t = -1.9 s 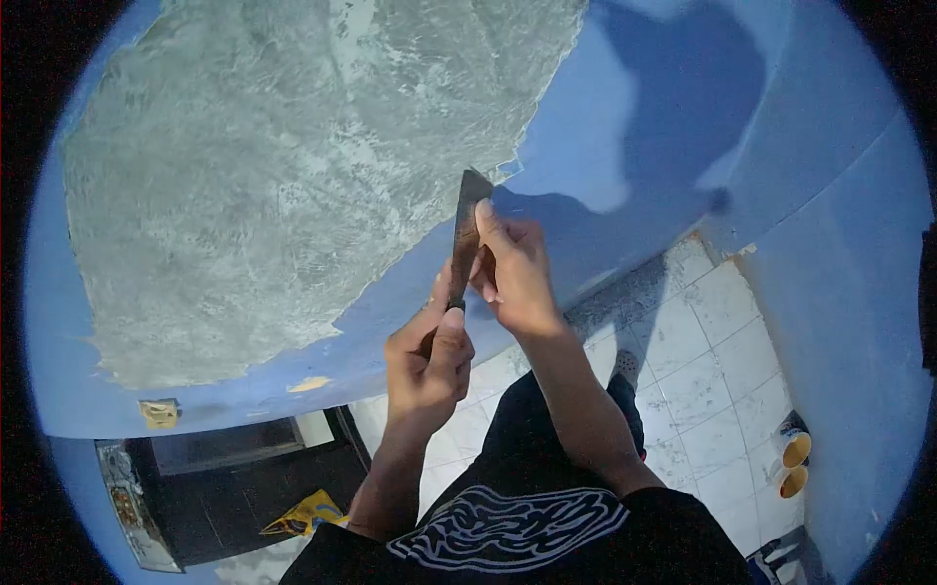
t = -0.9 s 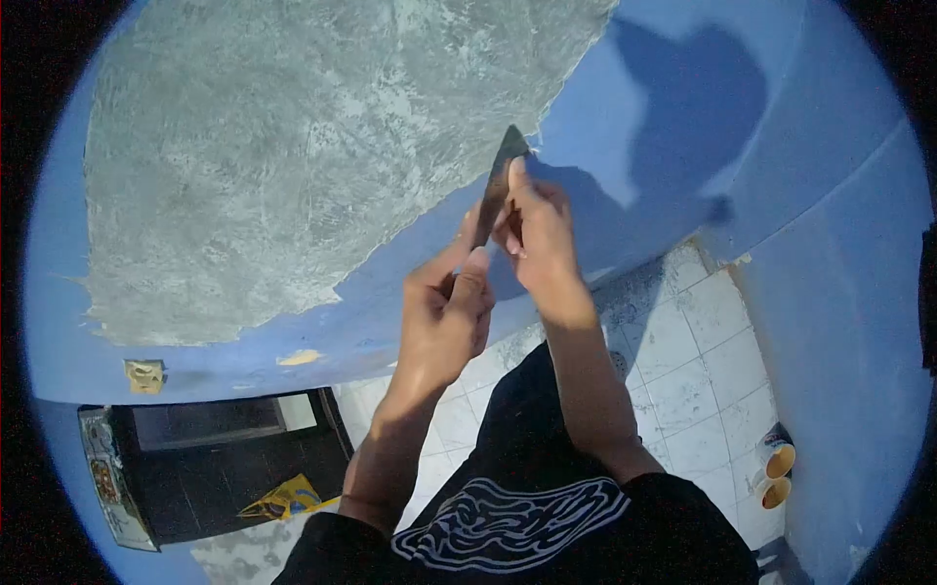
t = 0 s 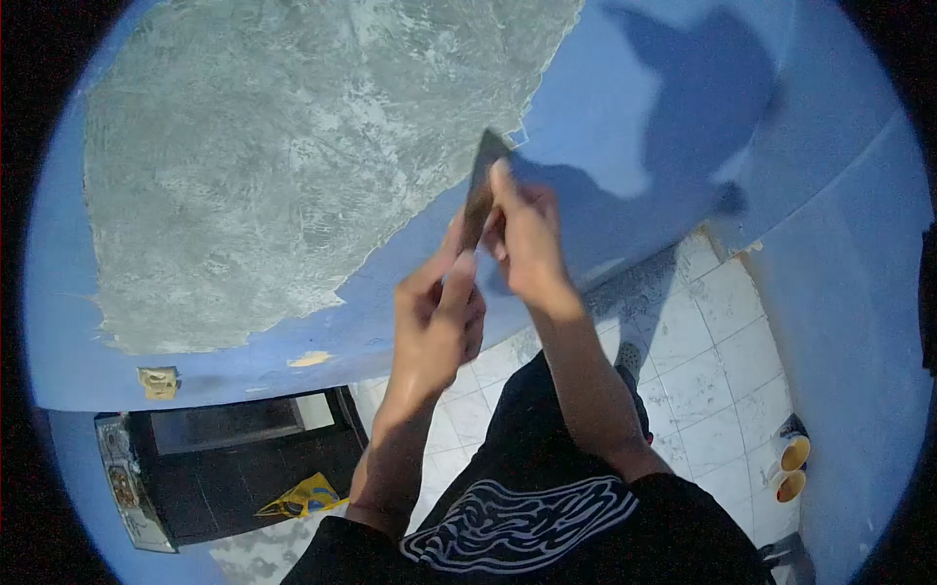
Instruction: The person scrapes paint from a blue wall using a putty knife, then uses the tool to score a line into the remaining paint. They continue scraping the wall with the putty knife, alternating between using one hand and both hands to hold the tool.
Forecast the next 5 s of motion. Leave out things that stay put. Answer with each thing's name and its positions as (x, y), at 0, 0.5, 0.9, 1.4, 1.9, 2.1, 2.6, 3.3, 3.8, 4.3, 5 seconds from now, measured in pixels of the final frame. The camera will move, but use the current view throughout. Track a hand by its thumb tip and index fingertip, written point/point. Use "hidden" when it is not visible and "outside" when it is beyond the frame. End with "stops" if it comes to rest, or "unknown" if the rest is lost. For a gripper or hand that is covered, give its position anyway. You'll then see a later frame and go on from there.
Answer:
metal putty knife with dark handle: (474, 219) (491, 217) (492, 216) (478, 205) (482, 214) (490, 209) (491, 210) (478, 222) (482, 362) (489, 415) (416, 435)
left hand: (475, 260)/(470, 218) (486, 262)/(483, 223) (490, 259)/(481, 223) (470, 251)/(464, 220) (481, 253)/(474, 221) (491, 245)/(476, 207) (497, 237)/(484, 203) (484, 244)/(482, 213) (491, 380)/(476, 349) (492, 432)/(491, 438) (413, 453)/(417, 437)
right hand: (494, 164)/(488, 217) (511, 160)/(503, 207) (512, 159)/(494, 208) (499, 156)/(478, 206) (510, 159)/(489, 206) (513, 155)/(492, 205) (522, 149)/(507, 200) (511, 158)/(501, 210) (528, 244)/(540, 253) (493, 201)/(544, 129) (664, 477)/(663, 469)

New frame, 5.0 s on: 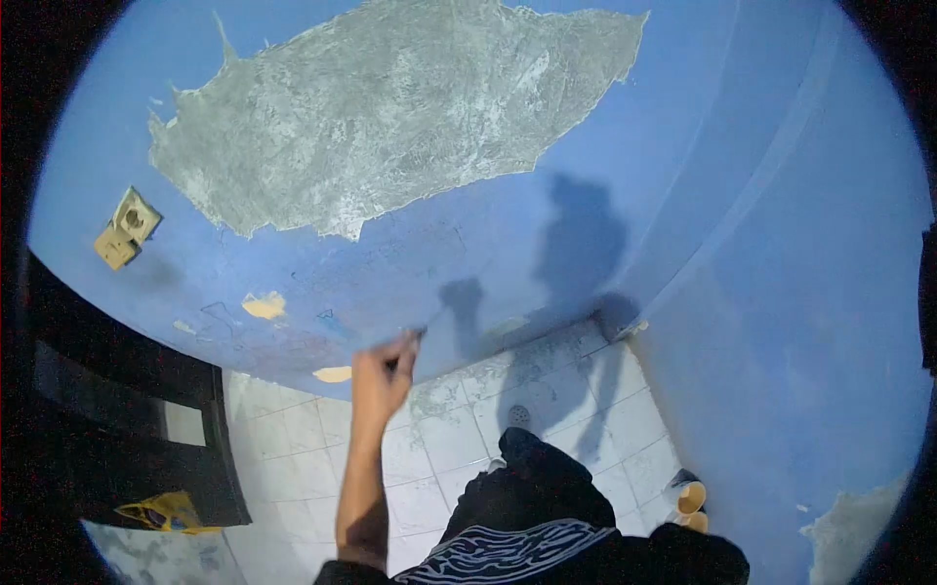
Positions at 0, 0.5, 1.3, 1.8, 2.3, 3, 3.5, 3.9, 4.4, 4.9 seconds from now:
metal putty knife with dark handle: (419, 333) (530, 170) (559, 154) (567, 222) (568, 149) (589, 138) (596, 109) (602, 96) (634, 114) (614, 78)
left hand: (412, 350)/(415, 340) (526, 193)/(521, 193) (553, 164)/(544, 165) (555, 231)/(554, 227) (564, 158)/(551, 165) (577, 142)/(557, 151) (596, 117)/(577, 124) (603, 108)/(584, 115) (622, 112)/(606, 115) (616, 94)/(604, 98)
right hand: (569, 506)/(566, 500) (617, 471)/(609, 472) (668, 366)/(666, 370) (640, 411)/(637, 405) (623, 382)/(619, 377) outside outside (485, 442)/(463, 454) (529, 342)/(513, 338) (607, 332)/(593, 315)

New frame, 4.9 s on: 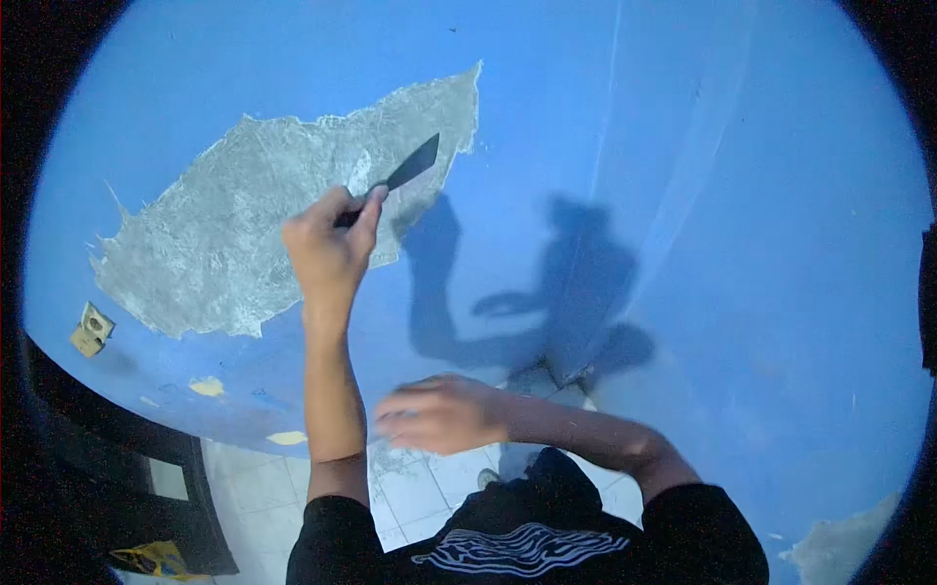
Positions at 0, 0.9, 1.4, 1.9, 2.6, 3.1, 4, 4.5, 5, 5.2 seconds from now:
metal putty knife with dark handle: (391, 181) (460, 154) (445, 128) (463, 160) (466, 145) (455, 138) (457, 157) (476, 134) (493, 370) (529, 366)
left hand: (394, 200)/(382, 209) (452, 170)/(436, 175) (446, 143)/(430, 147) (445, 169)/(439, 167) (450, 153)/(448, 149) (453, 137)/(431, 133) (452, 162)/(439, 157) (467, 142)/(459, 138) (499, 367)/(488, 364) (525, 354)/(517, 355)
right hand: (403, 445)/(390, 429) (586, 423)/(589, 422) (583, 444)/(586, 440) (581, 445)/(586, 443) (583, 457)/(587, 457) (587, 455)/(589, 454) (608, 463)/(607, 459) (589, 455)/(589, 453) (566, 407)/(567, 382) (522, 386)/(521, 349)

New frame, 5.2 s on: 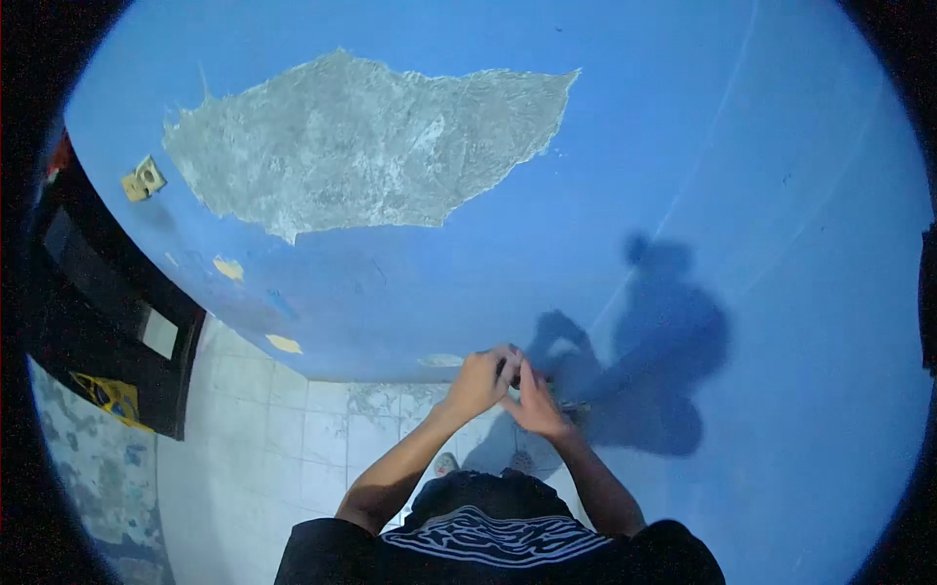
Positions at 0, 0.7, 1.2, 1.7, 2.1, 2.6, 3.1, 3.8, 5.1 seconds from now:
metal putty knife with dark handle: (515, 374) (574, 163) (503, 147) (514, 143) (489, 161) (506, 144) (476, 142) (518, 147) (529, 287)
left hand: (515, 362)/(509, 359) (399, 495)/(401, 506) (408, 502)/(412, 514) (395, 497)/(403, 509) (397, 497)/(404, 508) (393, 497)/(402, 508) (398, 494)/(409, 505) (392, 499)/(400, 508) (386, 486)/(393, 495)
right hand: (501, 390)/(516, 356) (644, 106)/(606, 151) (540, 92)/(526, 129) (563, 138)/(524, 159) (532, 131)/(516, 158) (555, 137)/(529, 156) (521, 97)/(506, 135) (597, 145)/(546, 162) (524, 270)/(523, 287)

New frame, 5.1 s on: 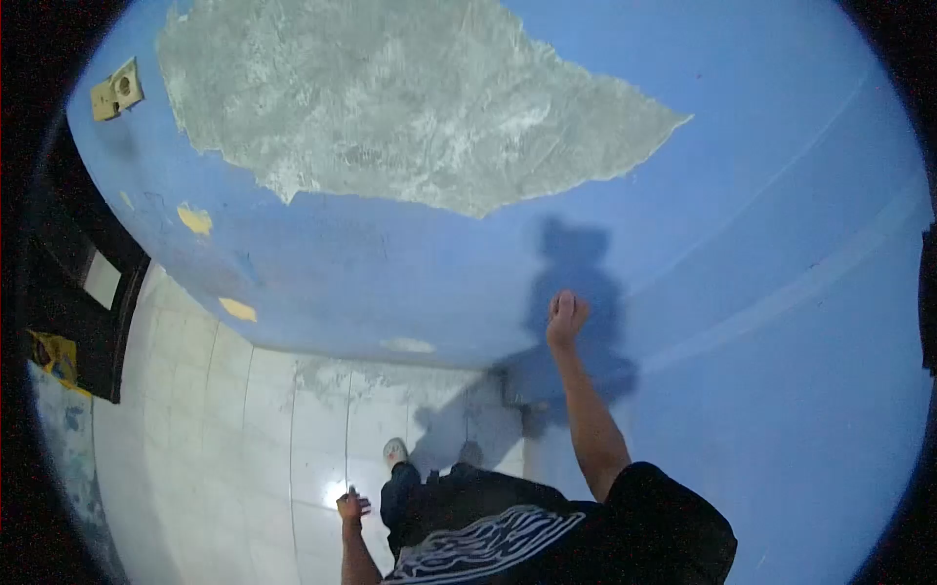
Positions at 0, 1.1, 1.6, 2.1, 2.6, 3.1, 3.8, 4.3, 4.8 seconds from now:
metal putty knife with dark handle: (564, 303) (543, 275) (573, 209) (577, 204) (569, 246) (590, 229) (589, 222) (587, 222) (595, 221)
left hand: (353, 483)/(360, 492) (533, 295)/(538, 289) (554, 218)/(559, 227) (555, 232)/(561, 238) (592, 203)/(595, 213) (609, 183)/(606, 203) (613, 182)/(604, 198) (611, 185)/(601, 201) (617, 181)/(607, 197)
right hand: (563, 285)/(555, 301) (543, 336)/(550, 322) (553, 191)/(581, 188) (579, 211)/(592, 204) (554, 278)/(547, 280) (589, 255)/(567, 268) (588, 247)/(568, 265) (580, 249)/(561, 271) (585, 248)/(567, 263)

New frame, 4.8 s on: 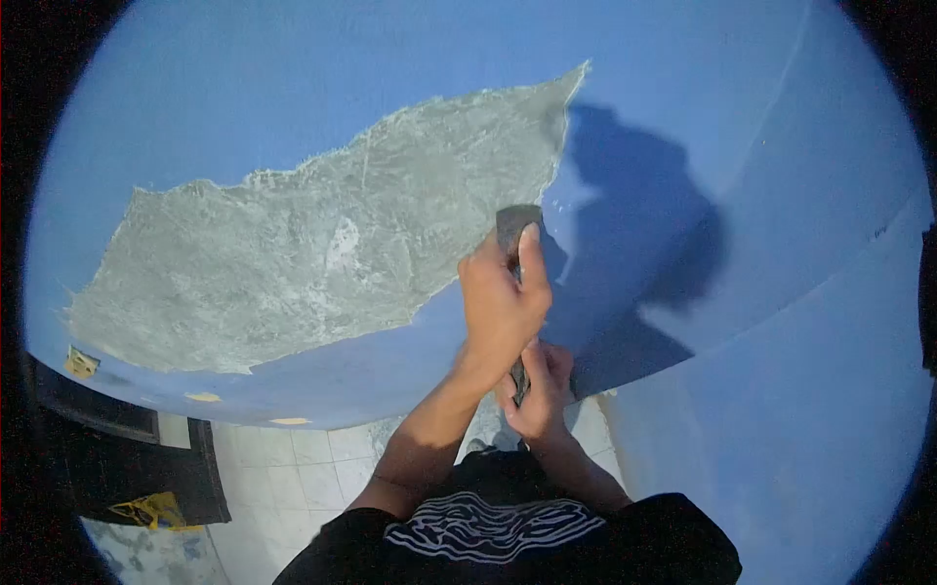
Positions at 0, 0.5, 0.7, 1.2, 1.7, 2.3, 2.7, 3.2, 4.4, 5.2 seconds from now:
metal putty knife with dark handle: (520, 303) (518, 301) (520, 309) (519, 312) (506, 299) (520, 312) (536, 306) (533, 307) (539, 321) (541, 318)
left hand: (526, 232)/(524, 258) (534, 228)/(532, 263) (542, 224)/(534, 265) (532, 240)/(536, 268) (529, 230)/(513, 262) (546, 225)/(564, 257) (559, 221)/(565, 258) (549, 235)/(546, 270) (564, 224)/(573, 279) (574, 225)/(578, 281)
right hand: (523, 340)/(505, 371) (525, 334)/(504, 375) (530, 331)/(507, 373) (526, 335)/(511, 365) (509, 330)/(492, 361) (529, 340)/(500, 365) (544, 334)/(514, 357) (535, 335)/(510, 352) (545, 336)/(518, 356) (547, 336)/(523, 356)

